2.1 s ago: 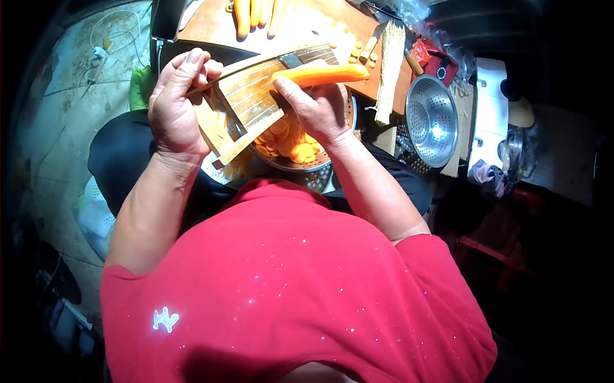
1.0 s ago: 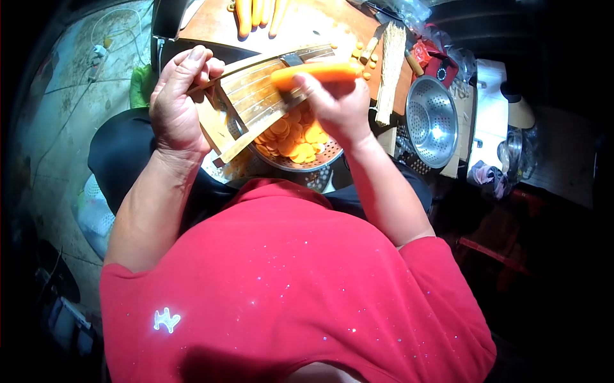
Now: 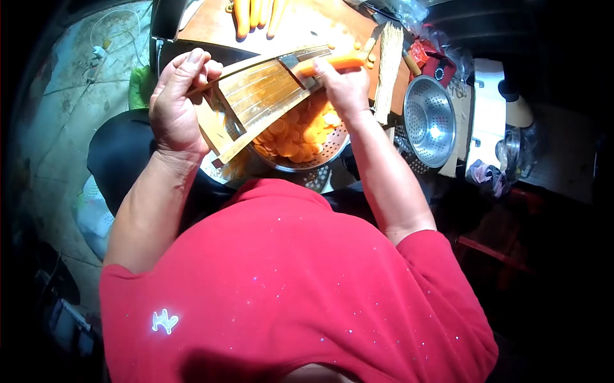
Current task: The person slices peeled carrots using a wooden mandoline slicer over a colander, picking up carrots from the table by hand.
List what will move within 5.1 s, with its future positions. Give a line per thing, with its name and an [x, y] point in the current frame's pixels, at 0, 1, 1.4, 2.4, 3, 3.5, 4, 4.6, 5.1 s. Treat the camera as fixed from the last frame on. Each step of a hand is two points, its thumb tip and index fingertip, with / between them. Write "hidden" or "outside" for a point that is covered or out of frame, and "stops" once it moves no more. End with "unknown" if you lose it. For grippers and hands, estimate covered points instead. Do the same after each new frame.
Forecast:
shorter peeled carrot: [331, 63] [335, 62] [333, 65] [334, 66] [322, 65] [304, 78] [315, 69] [311, 70] [305, 75]
right hand: [313, 65]/[316, 60] [312, 62]/[311, 64] [311, 66]/[312, 64] [336, 62]/[337, 61] [321, 63]/[324, 61] [303, 75]/[310, 73] [309, 68]/[310, 71] [303, 69]/[310, 72] [293, 77]/[306, 75]

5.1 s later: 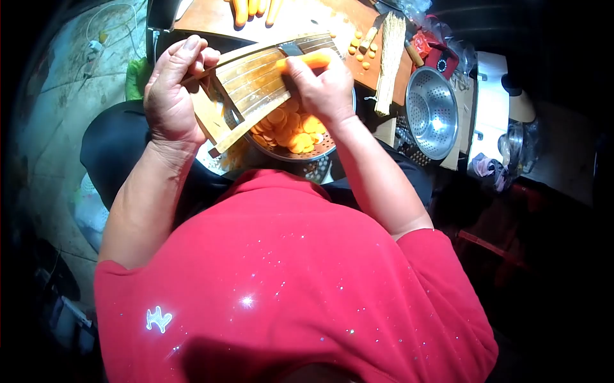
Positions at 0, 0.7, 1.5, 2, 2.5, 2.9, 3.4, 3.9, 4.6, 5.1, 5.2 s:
wooden mandoline slicer: [255, 84] [259, 86] [261, 79] [267, 72] [277, 60] [273, 58] [260, 74] [255, 77] [254, 82] stops
shorter peeled carrot: [304, 61] [302, 62] [321, 45] [350, 47] [349, 44] [349, 45] [324, 56] [320, 55] [294, 66] [320, 54] [305, 59]
left hand: [188, 43]/[200, 43] [187, 40]/[194, 57] [184, 41]/[199, 41] [188, 39]/[199, 38] [185, 33]/[194, 40] [184, 31]/[192, 46] [186, 32]/[197, 33] [187, 33]/[200, 33] [189, 39]/[199, 39] stops
right hand: [292, 63]/[305, 62] [290, 62]/[304, 63] [324, 55]/[329, 51] [346, 53]/[347, 54] [355, 37]/[364, 37] [351, 34]/[357, 33] [324, 53]/[334, 52] [325, 53]/[324, 49] [298, 68]/[306, 59] [312, 57]/[314, 59] [305, 63]/[308, 61]

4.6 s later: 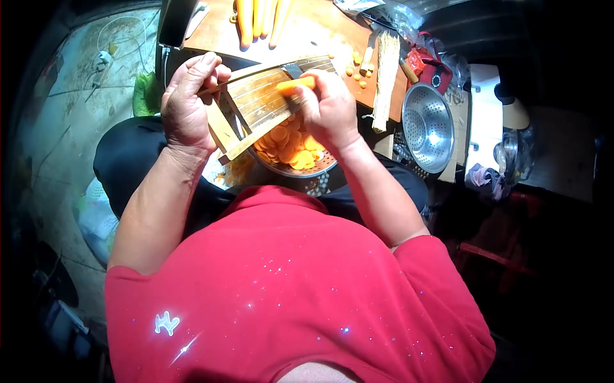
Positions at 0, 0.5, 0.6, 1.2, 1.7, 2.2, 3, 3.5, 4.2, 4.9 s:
shorter peeled carrot: [296, 85] [319, 74] [306, 79] [312, 78] [300, 84] [308, 81] [299, 83] [317, 88] [297, 82] [302, 80]
right hand: [300, 87]/[307, 79] [312, 77]/[314, 79] [306, 83]/[308, 81] [308, 79]/[311, 80] [297, 88]/[305, 85] [302, 84]/[307, 88] [303, 85]/[303, 81] [337, 87]/[318, 73] [304, 83]/[302, 77] [308, 77]/[308, 76]

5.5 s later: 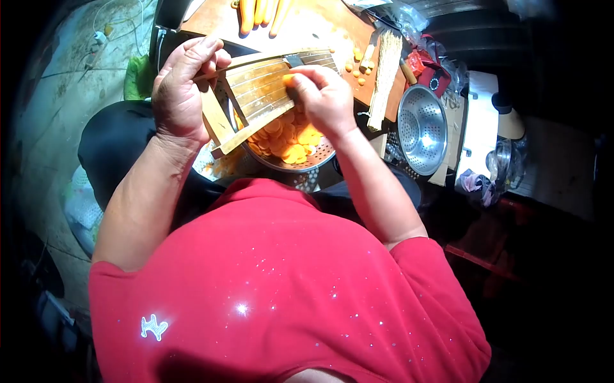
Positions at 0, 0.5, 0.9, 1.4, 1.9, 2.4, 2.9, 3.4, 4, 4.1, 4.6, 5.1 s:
wooden mandoline slicer: [260, 91] [262, 90] [262, 91] [261, 91] [272, 83] [278, 61] [265, 44] [274, 66] [269, 87] stops
shorter peeled carrot: [289, 79] [302, 75] [305, 75] [308, 72] hidden hidden hidden hidden hidden hidden hidden hidden
long peeled carrot: [280, 14] [280, 14] [280, 14] [280, 14] [280, 14] [280, 14] [284, 9] [345, 15] [352, 55] [353, 56] [352, 59] [350, 54]
left hand: [204, 40]/[213, 48] [207, 41]/[215, 49] [206, 41]/[217, 42] [206, 42]/[217, 42] [204, 38]/[216, 38] [210, 36]/[218, 41] [210, 41]/[216, 42] [211, 33]/[217, 37] stops
right hand: [294, 77]/[293, 72] [306, 75]/[308, 73] [307, 70]/[304, 70] [311, 71]/[309, 70] [337, 62]/[338, 62] [344, 42]/[345, 41] [285, 15]/[277, 10] [357, 6]/[359, 5] [360, 48]/[355, 41] [335, 55]/[341, 45] [332, 63]/[336, 49] [324, 60]/[327, 54]

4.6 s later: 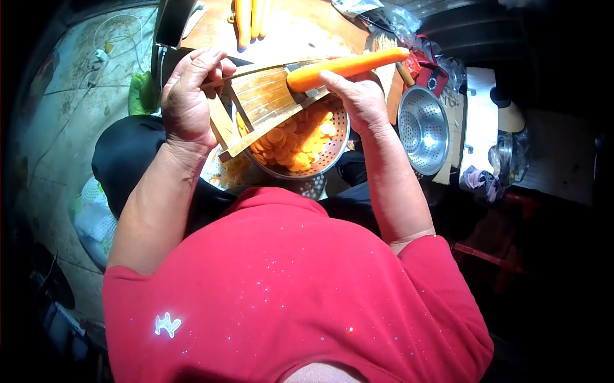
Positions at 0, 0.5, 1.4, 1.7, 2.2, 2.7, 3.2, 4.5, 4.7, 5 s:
long peeled carrot: [346, 67] [345, 62] [355, 67] [347, 71] [351, 71] [333, 82] [342, 75] stops
right hand: [326, 74]/[330, 59] [319, 71]/[322, 64] [330, 72]/[331, 71] [318, 81]/[317, 76] [325, 77]/[323, 76] [299, 93]/[302, 84] [309, 83]/[308, 79] [311, 81]/[313, 79] [324, 76]/[327, 72] [322, 81]/[325, 78]

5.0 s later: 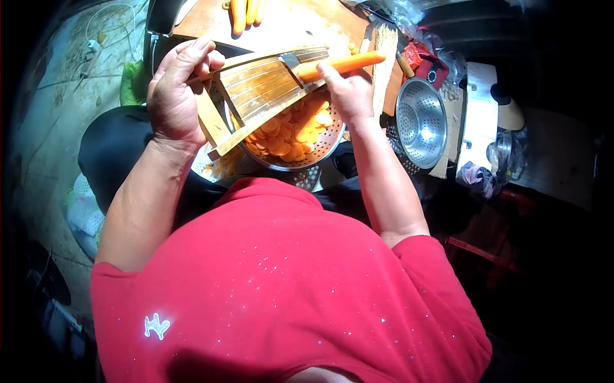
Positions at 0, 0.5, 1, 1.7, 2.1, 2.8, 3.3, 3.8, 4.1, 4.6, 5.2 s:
long peeled carrot: [342, 65] [324, 70] [335, 64] [333, 63] [333, 62] [332, 57] [329, 64] [311, 73] [312, 74] [326, 66] [305, 77]
right hand: [319, 69]/[322, 66] [300, 72]/[301, 71] [309, 70]/[309, 70] [307, 66]/[306, 67] [307, 61]/[310, 63] [324, 61]/[327, 58] [318, 67]/[318, 61] [296, 82]/[300, 72] [293, 83]/[299, 71] [309, 68]/[309, 64] [282, 89]/[285, 75]

